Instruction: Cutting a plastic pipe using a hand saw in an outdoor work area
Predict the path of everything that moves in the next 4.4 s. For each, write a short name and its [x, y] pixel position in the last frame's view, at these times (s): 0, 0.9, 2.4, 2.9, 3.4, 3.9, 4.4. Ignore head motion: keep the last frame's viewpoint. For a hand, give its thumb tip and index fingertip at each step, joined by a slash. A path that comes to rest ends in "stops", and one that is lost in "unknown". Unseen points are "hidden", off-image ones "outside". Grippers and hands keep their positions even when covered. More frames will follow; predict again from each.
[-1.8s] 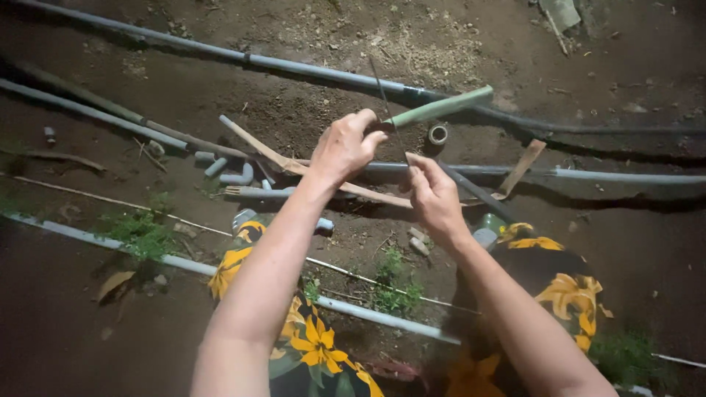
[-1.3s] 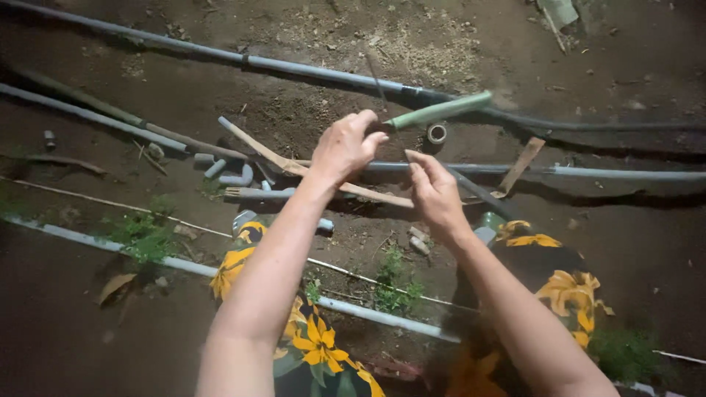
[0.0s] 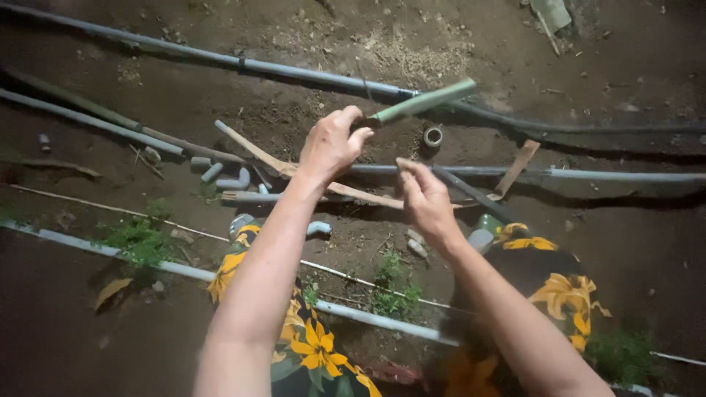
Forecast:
short green plastic pipe: [415, 105] [400, 97] [428, 121] [423, 118] [412, 112] [420, 115] [425, 120]
left hand: [368, 134]/[362, 122] [360, 131]/[354, 118] [379, 144]/[375, 129] [375, 138]/[368, 125] [373, 138]/[366, 124] [379, 142]/[373, 130] [378, 144]/[374, 131]

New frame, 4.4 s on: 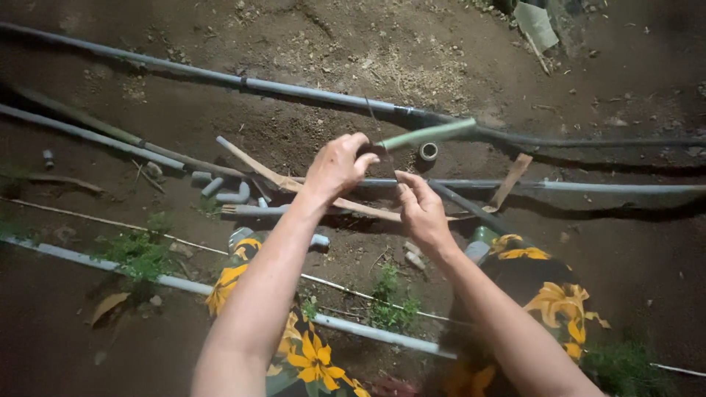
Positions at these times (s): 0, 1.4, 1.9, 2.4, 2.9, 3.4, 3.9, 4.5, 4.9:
short green plastic pipe: [418, 136] [421, 148] [419, 143] [399, 121] [393, 123] [398, 127] [399, 127] [408, 131] [401, 127]
thin hacksaw blade: [378, 132] [381, 127] [380, 130] [372, 140] [367, 143] [376, 134] [368, 142] stops
left hand: [373, 159]/[368, 146] [379, 165]/[374, 153] [376, 161]/[371, 148] [366, 152]/[359, 140] [355, 151]/[349, 140] [354, 151]/[354, 140] [360, 149]/[352, 139] [367, 153]/[361, 141] [364, 155]/[357, 144]
right hand: [400, 186]/[392, 173] [400, 184]/[392, 170] [398, 186]/[391, 172] [396, 197]/[387, 183] [394, 201]/[387, 185] [402, 194]/[394, 185] [397, 196]/[389, 187] stops

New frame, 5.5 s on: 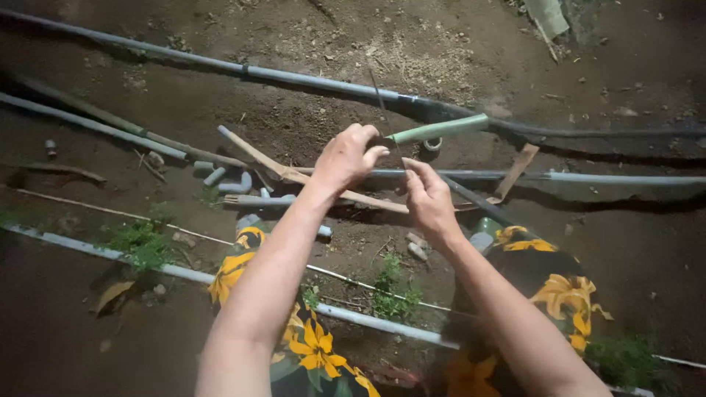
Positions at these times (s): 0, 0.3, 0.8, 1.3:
short green plastic pipe: [428, 131] [407, 113] [418, 119] [424, 130]
thin hacksaw blade: [386, 116] [374, 124] [380, 118] [383, 118]
left hand: [380, 151]/[374, 137] [369, 142]/[361, 130] [376, 147]/[369, 136] [378, 151]/[371, 137]

